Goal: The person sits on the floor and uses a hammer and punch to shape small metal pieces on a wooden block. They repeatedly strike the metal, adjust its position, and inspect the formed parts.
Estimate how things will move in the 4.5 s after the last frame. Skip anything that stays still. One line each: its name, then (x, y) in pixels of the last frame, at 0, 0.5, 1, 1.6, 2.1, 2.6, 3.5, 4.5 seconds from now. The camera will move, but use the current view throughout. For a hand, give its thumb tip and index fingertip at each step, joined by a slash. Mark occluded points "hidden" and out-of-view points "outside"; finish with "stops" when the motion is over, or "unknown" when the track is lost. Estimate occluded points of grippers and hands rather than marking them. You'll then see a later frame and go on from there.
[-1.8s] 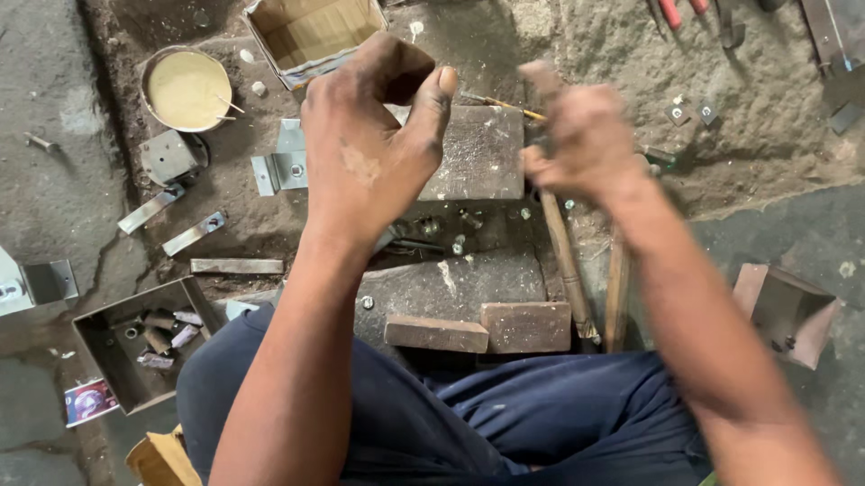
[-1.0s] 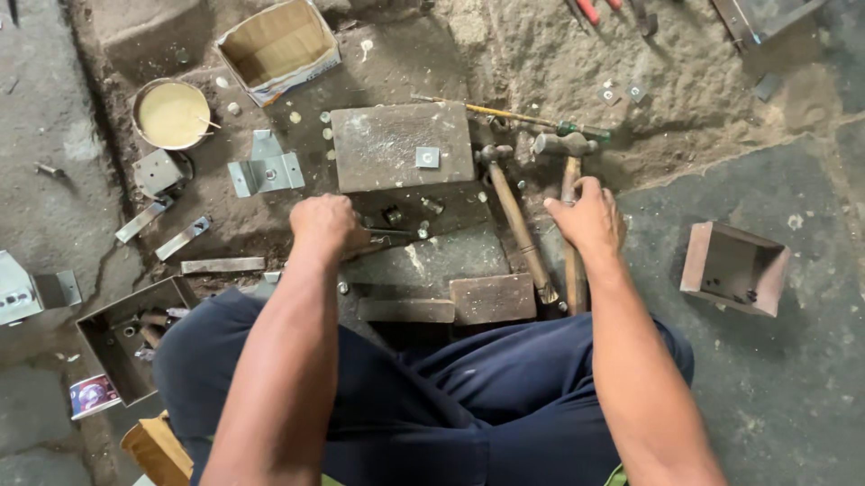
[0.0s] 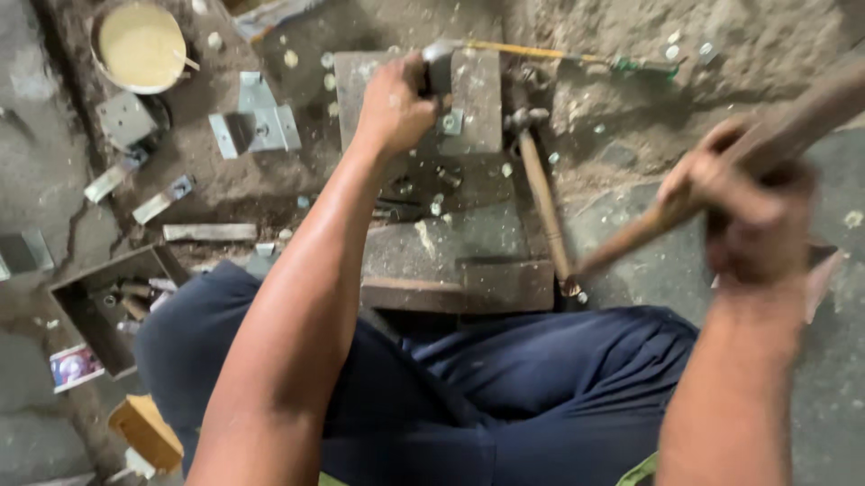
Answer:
large ball-peen hammer with wooden handle: (764, 151) (762, 181) (551, 199) (669, 237) (707, 170) (559, 236) (790, 190) (548, 225)
dark steel punch bar: (438, 74) (447, 76) (447, 85) (431, 69) (440, 83) (426, 55) (440, 77) (404, 60)
left hand: (446, 97)/(432, 74) (445, 106)/(444, 79) (438, 107)/(442, 85) (439, 94)/(428, 74) (434, 101)/(429, 91) (436, 75)/(427, 48) (437, 104)/(428, 89) (420, 72)/(402, 69)
right hand: (709, 173)/(719, 152) (708, 245)/(721, 206) (533, 204)/(548, 177) (626, 257)/(631, 224) (568, 190)/(592, 160) (537, 238)/(533, 224) (634, 166)/(666, 127) (512, 222)/(507, 216)

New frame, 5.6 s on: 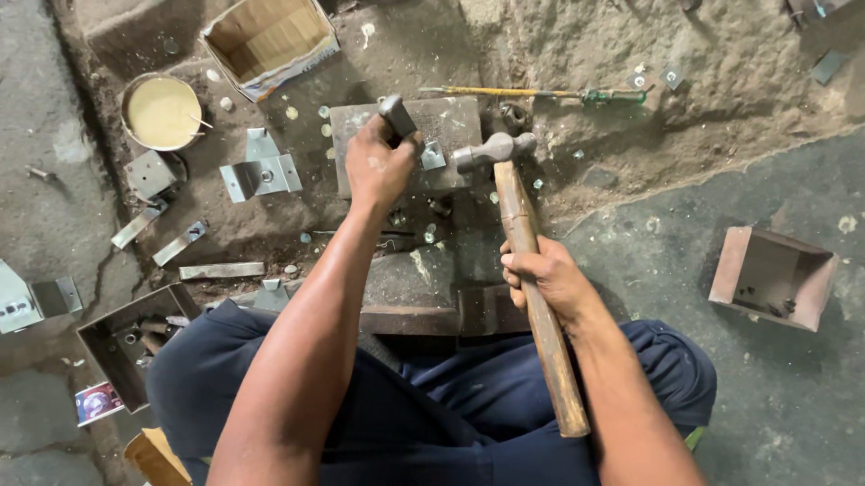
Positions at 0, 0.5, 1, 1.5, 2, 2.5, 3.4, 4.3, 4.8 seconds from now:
large ball-peen hammer with wooden handle: (528, 263) (525, 265) (514, 224) (511, 276) (519, 269) (595, 227) (526, 273) (532, 256) (525, 235)
dark steel punch bar: (400, 120) (408, 124) (429, 140) (411, 112) (414, 109) (437, 126) (385, 108) (378, 105) (385, 96)
left hand: (415, 135)/(403, 127) (418, 142)/(408, 132) (423, 146)/(419, 130) (425, 130)/(413, 119) (422, 131)/(407, 121) (426, 146)/(420, 135) (405, 117)/(391, 120) (399, 116)/(379, 122) (403, 106)/(389, 104)
right hand: (509, 257)/(504, 252) (507, 259)/(508, 249) (509, 245)/(516, 229) (496, 271)/(491, 264) (500, 266)/(498, 258) (528, 214)/(540, 201) (507, 265)/(503, 259) (516, 250)/(509, 242) (507, 240)/(503, 234)

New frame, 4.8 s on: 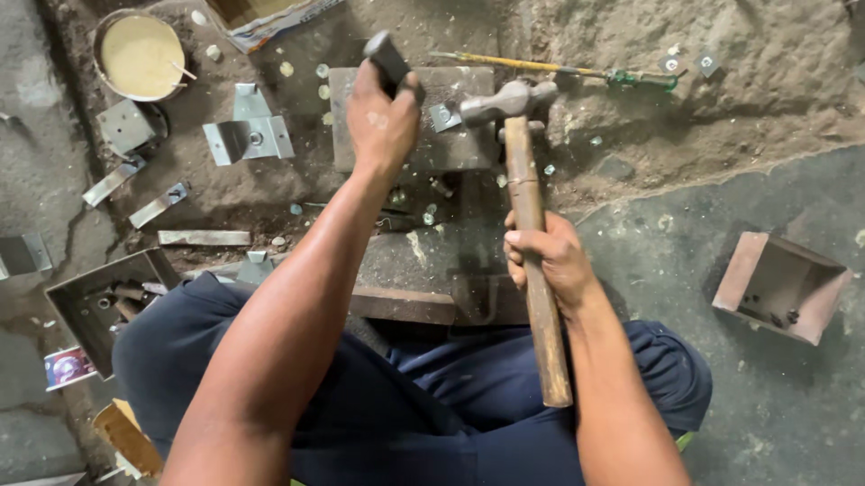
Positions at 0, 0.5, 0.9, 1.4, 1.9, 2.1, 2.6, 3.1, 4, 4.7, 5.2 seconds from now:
large ball-peen hammer with wooden handle: (531, 227) (555, 221) (561, 220) (562, 205) (537, 236) (528, 241) (568, 228) (531, 207) (515, 244) (534, 239) (706, 187)
dark steel punch bar: (392, 63) (419, 65) (436, 67) (460, 90) (404, 59) (407, 57) (418, 68) (439, 110) (405, 58) (412, 64) (427, 73)
left hand: (411, 76)/(395, 72) (430, 87)/(416, 78) (434, 96)/(424, 75) (444, 121)/(439, 95) (420, 75)/(405, 75) (423, 76)/(407, 77) (429, 89)/(417, 81) (438, 124)/(428, 107) (420, 75)/(407, 70) (420, 86)/(408, 80) (426, 99)/(416, 86)
right hand: (513, 231)/(508, 224) (540, 226)/(534, 215) (542, 239)/(541, 224) (537, 222)/(545, 212) (523, 239)/(519, 230) (511, 246)/(506, 237) (548, 248)/(545, 235) (524, 226)/(528, 217) (502, 239)/(490, 230) (527, 233)/(511, 225) (627, 217)/(635, 194)

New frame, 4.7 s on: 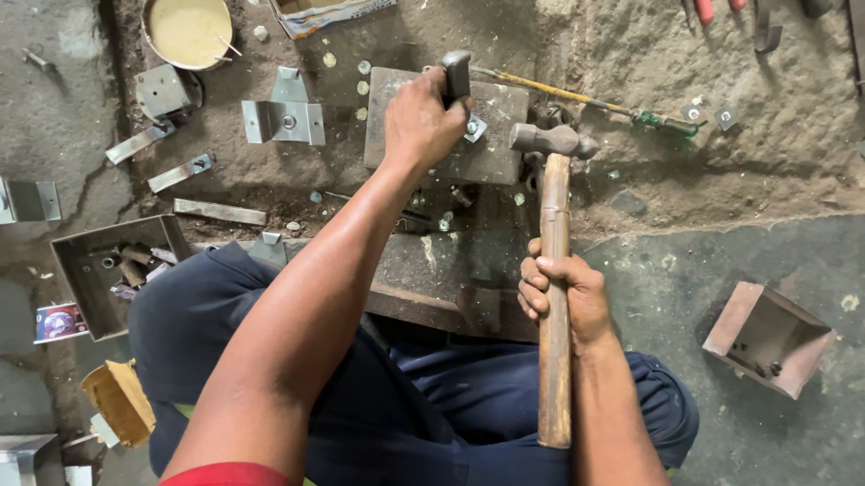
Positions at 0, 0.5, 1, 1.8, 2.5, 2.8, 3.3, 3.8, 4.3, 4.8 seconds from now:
large ball-peen hammer with wooden handle: (554, 266) (740, 245) (577, 242) (558, 263) (809, 301) (566, 214) (531, 266) (568, 258) (633, 195) (603, 244)
dark steel punch bar: (457, 78) (450, 91) (427, 80) (480, 92) (453, 100) (451, 103) (443, 59) (472, 80) (480, 86) (482, 76)
left hand: (462, 100)/(450, 93) (466, 113)/(458, 99) (461, 101)/(451, 76) (468, 101)/(456, 96) (471, 113)/(464, 101) (468, 108)/(460, 94) (460, 84)/(449, 76) (465, 101)/(464, 71) (465, 110)/(468, 95) (471, 101)/(467, 82)
right hand: (548, 259)/(533, 248) (659, 262)/(667, 241) (548, 262)/(553, 250) (540, 273)/(538, 261) (730, 265)/(757, 232) (546, 246)/(553, 230) (516, 271)/(510, 261) (551, 265)/(544, 253) (593, 245)/(597, 227) (575, 254)/(579, 247)

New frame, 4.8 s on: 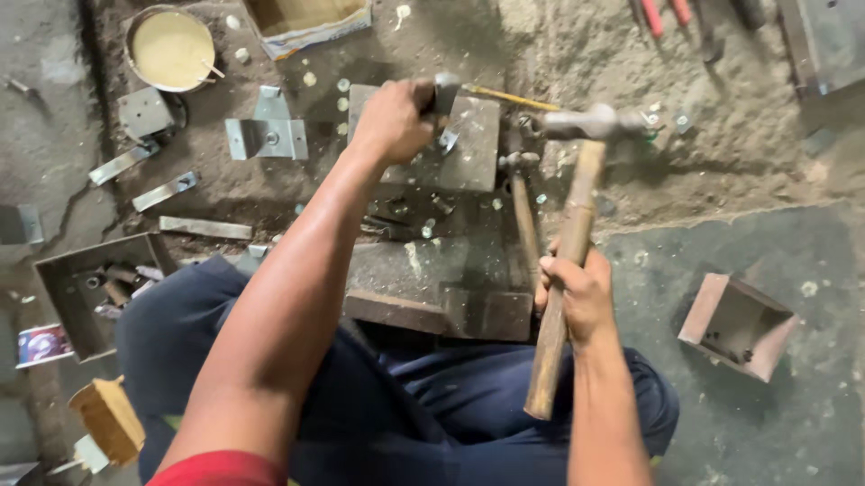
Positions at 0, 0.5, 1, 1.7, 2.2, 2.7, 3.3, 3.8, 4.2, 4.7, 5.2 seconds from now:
large ball-peen hammer with wooden handle: (573, 246) (571, 251) (535, 252) (535, 252) (535, 252) (535, 252) (535, 252) (535, 252) (535, 252) (541, 235) (585, 237)
dark steel punch bar: (443, 97) (430, 232) stops
small square metal plate with hole: (447, 140) (447, 140) (483, 162) (571, 210) (569, 212) (561, 220) (557, 219) (553, 217) (525, 214) (447, 142) (447, 142)
left hand: (440, 119)/(435, 102) (445, 182)/(436, 172) (469, 184)/(469, 173) (548, 219)/(548, 211) (544, 212)/(546, 208) (540, 228)/(542, 219) (530, 241)/(543, 225) (542, 227)/(534, 215) (472, 174)/(464, 164) (414, 167)/(414, 157) (432, 149)/(427, 120)
right hand: (549, 257)/(552, 251) (554, 245)/(551, 244) (552, 221)/(560, 200) (581, 219)/(561, 197) (575, 225)/(558, 204) (569, 231)/(548, 211) (567, 226)/(544, 213) (560, 223)/(544, 216) (519, 222)/(529, 193) (516, 196)/(549, 160) (574, 222)/(586, 207)

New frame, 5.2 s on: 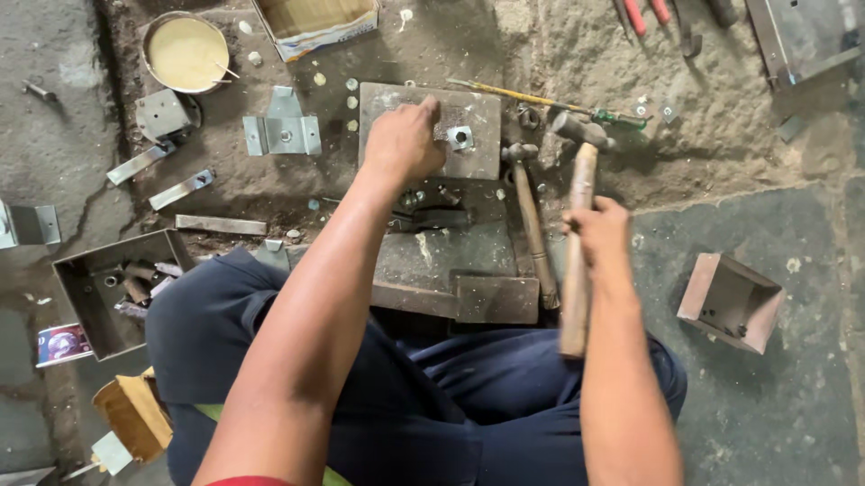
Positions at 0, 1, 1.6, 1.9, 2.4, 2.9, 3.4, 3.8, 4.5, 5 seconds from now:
large ball-peen hammer with wooden handle: (580, 229) (610, 222) stops
small ball-peen hammer with wooden handle: (532, 223) (498, 190) (513, 185) (508, 171) (493, 182) (509, 173) (508, 177) (508, 183) (537, 190) (499, 183)
left hand: (438, 148)/(433, 121) (426, 148)/(424, 131) (423, 154)/(422, 132) (424, 148)/(422, 127) (428, 137)/(425, 111) (424, 145)/(421, 120) (429, 141)/(425, 111) (421, 151)/(420, 131) (454, 134)/(442, 141) (413, 143)/(406, 133)
right hand: (569, 215)/(580, 202) (503, 207)/(511, 180) (506, 199)/(520, 165) (501, 192)/(511, 160) (495, 190)/(503, 160) (496, 191)/(507, 158) (506, 194)/(518, 162) (496, 202)/(504, 174) (527, 201)/(542, 166) (496, 201)/(496, 158)

